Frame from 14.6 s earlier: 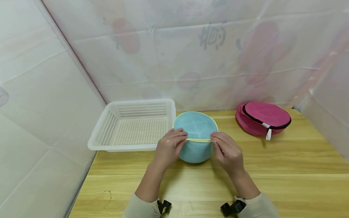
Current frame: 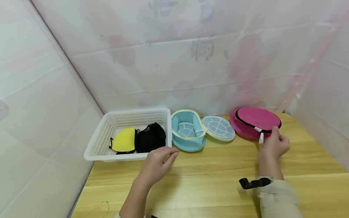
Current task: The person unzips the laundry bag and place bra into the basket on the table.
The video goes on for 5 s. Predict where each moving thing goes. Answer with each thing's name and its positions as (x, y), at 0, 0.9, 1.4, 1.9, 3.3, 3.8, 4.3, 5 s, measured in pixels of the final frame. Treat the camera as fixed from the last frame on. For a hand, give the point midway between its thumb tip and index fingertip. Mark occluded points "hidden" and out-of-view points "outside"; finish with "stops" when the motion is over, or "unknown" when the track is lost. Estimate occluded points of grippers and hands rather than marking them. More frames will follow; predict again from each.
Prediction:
pink mesh laundry bag: (255, 124) (264, 137) (261, 157) (236, 156) (222, 153) (221, 153) (221, 153) (215, 157)
left hand: (183, 155) (187, 160) (188, 163) (192, 166) (211, 153) (211, 154) (210, 155) (207, 154)

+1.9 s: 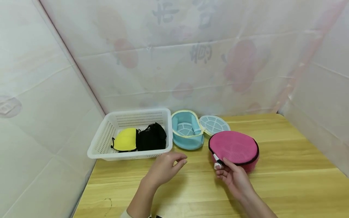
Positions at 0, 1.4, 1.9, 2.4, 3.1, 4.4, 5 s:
pink mesh laundry bag: (234, 151) (221, 149) (220, 148) (220, 148) (215, 151) (212, 154) (210, 154)
left hand: (193, 162) (210, 149) (210, 151) (210, 152) (207, 150) (202, 148) (213, 153)
right hand: (228, 159) (215, 153) (209, 154) (212, 152) (217, 152) (223, 147) (214, 152)

